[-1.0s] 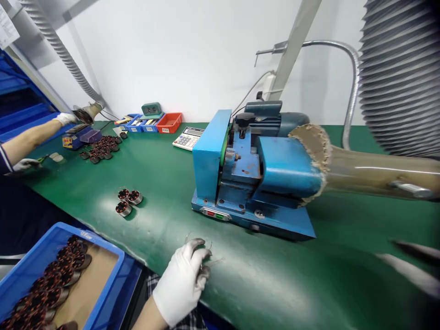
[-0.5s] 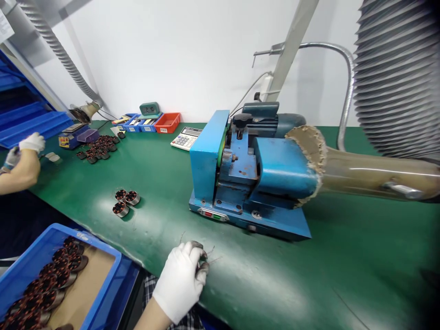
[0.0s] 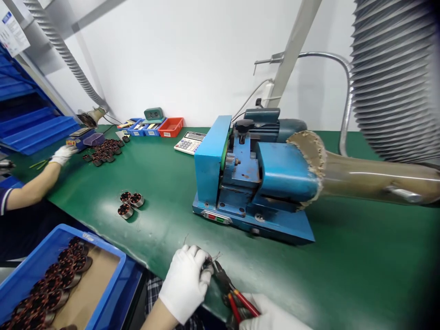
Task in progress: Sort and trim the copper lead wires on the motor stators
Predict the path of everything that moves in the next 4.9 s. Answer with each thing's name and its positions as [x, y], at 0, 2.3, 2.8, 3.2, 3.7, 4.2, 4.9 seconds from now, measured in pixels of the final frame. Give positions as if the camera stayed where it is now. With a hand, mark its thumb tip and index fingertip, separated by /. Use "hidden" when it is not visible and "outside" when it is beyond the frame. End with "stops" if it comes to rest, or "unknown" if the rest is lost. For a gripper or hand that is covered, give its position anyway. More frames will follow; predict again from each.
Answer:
red-handled cutting pliers: [232, 292] [234, 288] [234, 284] [230, 284] [258, 269] [247, 276] [233, 285]
round motor stator with copper leads: [206, 266] [208, 267] [187, 261] [194, 261] [202, 262] [210, 262] [194, 261]
left hand: [201, 270]/[208, 264] [200, 271]/[208, 266] [184, 273]/[182, 247] [185, 277]/[207, 260] [206, 262]/[205, 270] [205, 260]/[210, 265] [205, 264]/[211, 269]
right hand: outside/[226, 324] [230, 293]/[227, 290] [229, 297]/[223, 288] [224, 293]/[222, 291] [243, 279]/[239, 271] unknown

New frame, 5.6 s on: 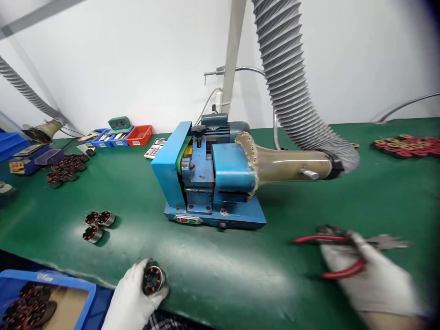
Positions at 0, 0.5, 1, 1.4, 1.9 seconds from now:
red-handled cutting pliers: [259, 256] [308, 243] [314, 246] stops
round motor stator with copper leads: [153, 279] [195, 282] [189, 277] stops
left hand: [159, 285]/[155, 260] [170, 281]/[170, 271] [185, 258]/[188, 257] [165, 245]/[166, 241] [182, 249]/[178, 241]

